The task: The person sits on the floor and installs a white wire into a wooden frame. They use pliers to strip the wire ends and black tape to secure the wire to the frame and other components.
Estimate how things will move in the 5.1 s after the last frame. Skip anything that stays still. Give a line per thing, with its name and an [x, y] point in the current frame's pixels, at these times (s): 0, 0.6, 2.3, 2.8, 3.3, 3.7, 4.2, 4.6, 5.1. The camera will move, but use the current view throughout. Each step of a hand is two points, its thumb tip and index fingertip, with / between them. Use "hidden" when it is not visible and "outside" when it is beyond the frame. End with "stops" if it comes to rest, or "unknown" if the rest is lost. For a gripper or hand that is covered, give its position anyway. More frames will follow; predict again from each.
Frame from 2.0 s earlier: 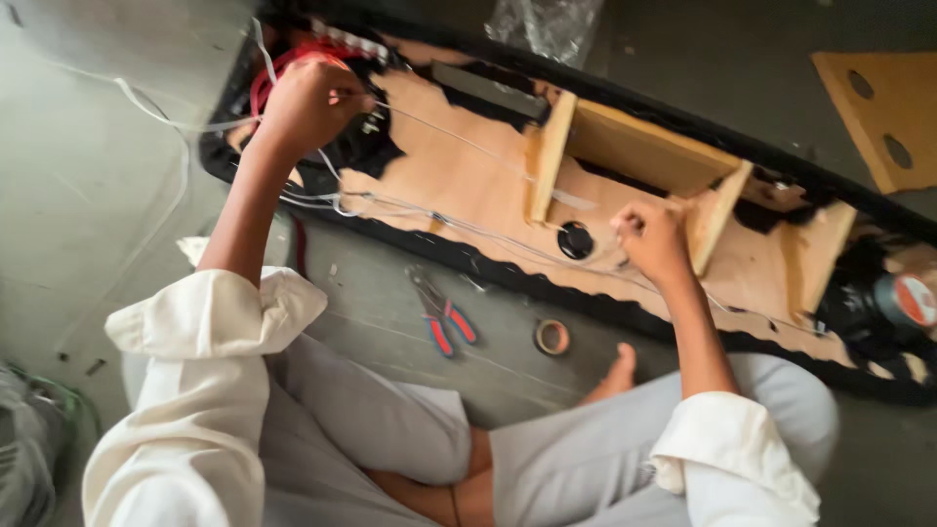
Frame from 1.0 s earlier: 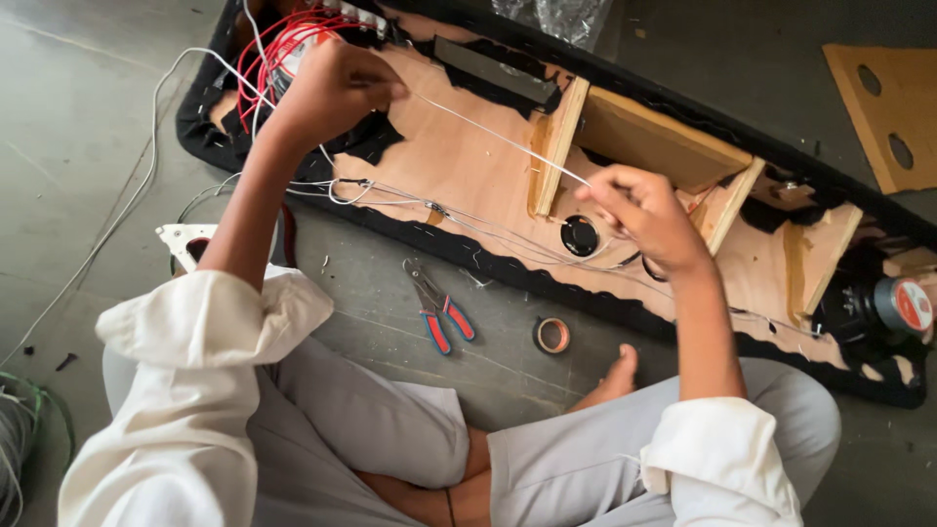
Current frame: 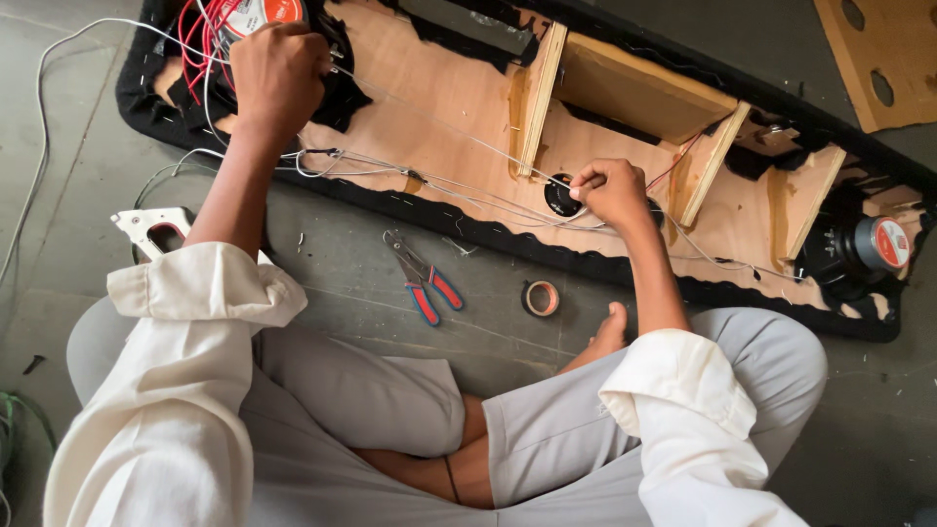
red and blue pliers: [422, 280] [422, 280] [422, 280] [452, 275] [473, 271] [519, 363] [626, 159] [588, 134] [579, 164]
white wire: [457, 133] [458, 129] [449, 131] [355, 232] [316, 175] [272, 110] [438, 141] [497, 131] [486, 179]
right hand: [576, 193]/[576, 184] [595, 198]/[588, 189] [591, 208]/[574, 200] [419, 275]/[427, 266] [440, 297]/[442, 277] [526, 349]/[494, 343] [555, 175]/[560, 138] [524, 154]/[534, 118] [514, 160]/[533, 145]

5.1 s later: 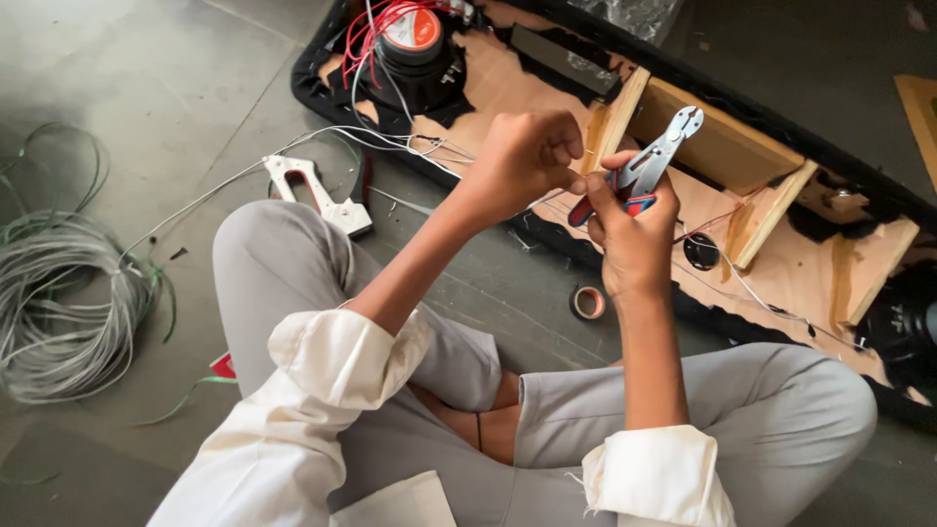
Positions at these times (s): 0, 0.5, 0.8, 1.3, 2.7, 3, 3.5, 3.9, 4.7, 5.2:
red and blue pliers: [644, 168] [692, 185] [788, 209] [844, 231] [439, 199] stops
white wire: [564, 187] [599, 194] [625, 204] [604, 184] [519, 156] [518, 153] [516, 150] stops
left hand: [581, 184]/[570, 152] [612, 205]/[598, 196] [555, 222]/[545, 221] [447, 174]/[450, 183] [464, 149]/[472, 152] [468, 150]/[476, 153] [467, 146]/[473, 149] [469, 149]/[476, 150] [463, 142]/[471, 146] [461, 134]/[455, 133]
right hand: [592, 175]/[611, 165] [634, 184]/[663, 175] [725, 196]/[767, 193] [809, 212]/[846, 217] [442, 228]/[441, 191] [429, 223]/[428, 193] [429, 218]/[437, 209] [432, 219]/[442, 206] [429, 222]/[434, 208] [431, 218]/[433, 213]

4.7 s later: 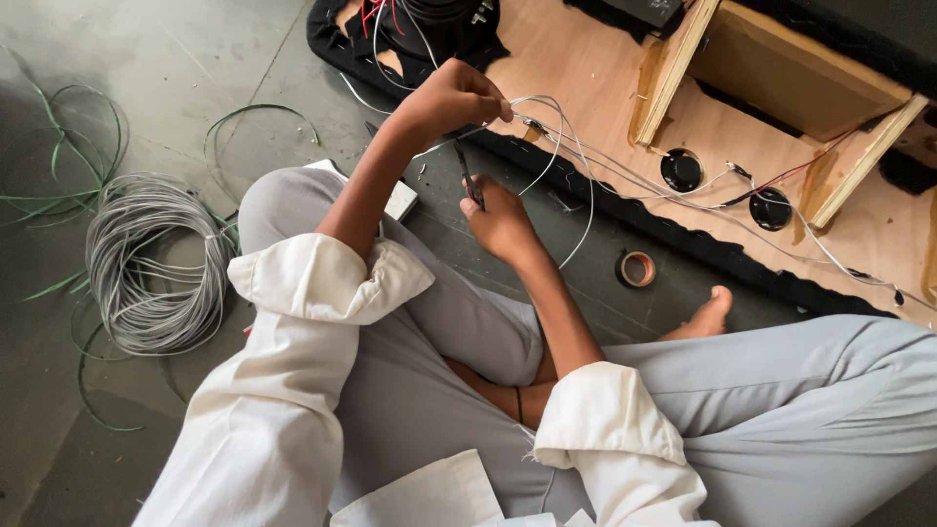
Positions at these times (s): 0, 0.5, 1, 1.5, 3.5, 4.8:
red and blue pliers: [468, 179] [468, 175] [468, 174] [463, 175] [580, 182] [706, 217]
white wire: [555, 108] [551, 110] [528, 117] [530, 121] [542, 156] [562, 281]
left hand: [497, 110]/[506, 114] [494, 101]/[488, 100] [437, 144]/[444, 145] [440, 146]/[444, 147] [141, 279]/[117, 277] [543, 250]/[569, 236]
right hand: [464, 202]/[469, 186] [466, 197]/[468, 192] [458, 196]/[454, 186] [452, 199]/[450, 188] [576, 200]/[577, 194] [690, 216]/[679, 211]

